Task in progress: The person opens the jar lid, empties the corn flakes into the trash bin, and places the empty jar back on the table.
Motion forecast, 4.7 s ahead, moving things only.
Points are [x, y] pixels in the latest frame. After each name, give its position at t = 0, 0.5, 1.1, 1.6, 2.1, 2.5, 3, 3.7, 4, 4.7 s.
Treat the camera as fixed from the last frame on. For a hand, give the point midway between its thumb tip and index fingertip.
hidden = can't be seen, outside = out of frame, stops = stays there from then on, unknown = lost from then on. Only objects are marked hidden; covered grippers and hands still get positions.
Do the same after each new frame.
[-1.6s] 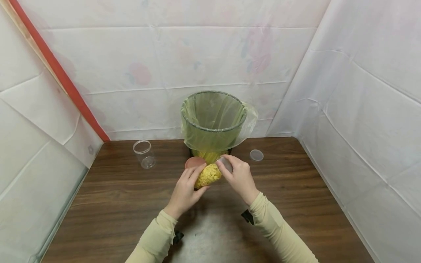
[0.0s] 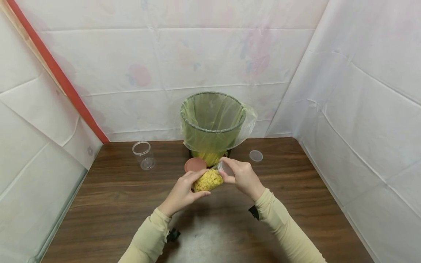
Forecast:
left hand: [204, 183] [203, 181] [203, 178] [200, 176] [200, 175] [199, 176] stops

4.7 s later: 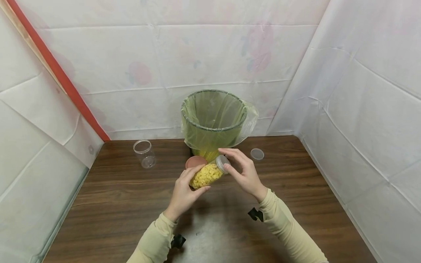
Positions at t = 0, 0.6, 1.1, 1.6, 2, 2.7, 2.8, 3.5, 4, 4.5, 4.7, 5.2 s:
tall clear plastic jar: [207, 175] [206, 175] [207, 177] [211, 180] [211, 174] [205, 172] [202, 171] [185, 167] [176, 166] [166, 166] [163, 166] [156, 168]
silver screw lid: [223, 164] [223, 163] [225, 166] [230, 167] [236, 163] [242, 165] [243, 165] [249, 164] [252, 164] [254, 163] [255, 164] [258, 164]
left hand: [202, 177] [200, 177] [202, 179] [206, 183] [204, 179] [199, 179] [196, 179] [180, 174] [172, 174] [163, 174] [159, 174] [151, 176]
right hand: [216, 158] [215, 161] [216, 164] [222, 166] [227, 162] [233, 164] [235, 164] [240, 164] [244, 163] [246, 162] [247, 162] [250, 163]

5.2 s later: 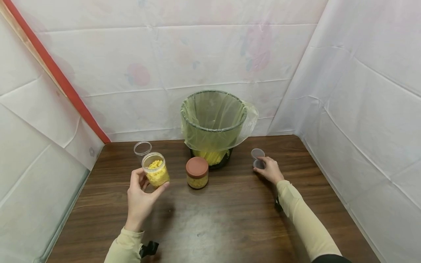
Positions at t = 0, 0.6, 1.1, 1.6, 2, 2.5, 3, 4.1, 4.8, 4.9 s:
tall clear plastic jar: [156, 169] [154, 170] [154, 170] [157, 170] [158, 171] [161, 162] [162, 149] [166, 129] [171, 123] [172, 122]
left hand: [152, 178] [149, 178] [150, 178] [152, 178] [154, 178] [156, 169] [158, 156] [162, 135] [166, 129] [167, 128]
right hand: [251, 163] [253, 164] [253, 165] [253, 166] [253, 165] [257, 166] [261, 156] [239, 124] [235, 122] [235, 122]

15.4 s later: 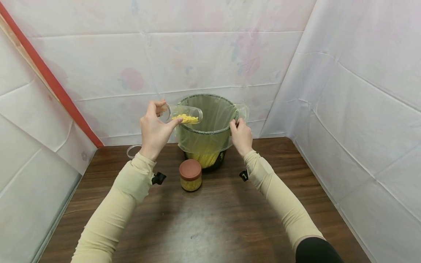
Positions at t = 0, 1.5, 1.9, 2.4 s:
tall clear plastic jar: [183, 114] [183, 112] [184, 112] [193, 112]
left hand: [167, 111] [175, 103] [181, 106] [179, 103]

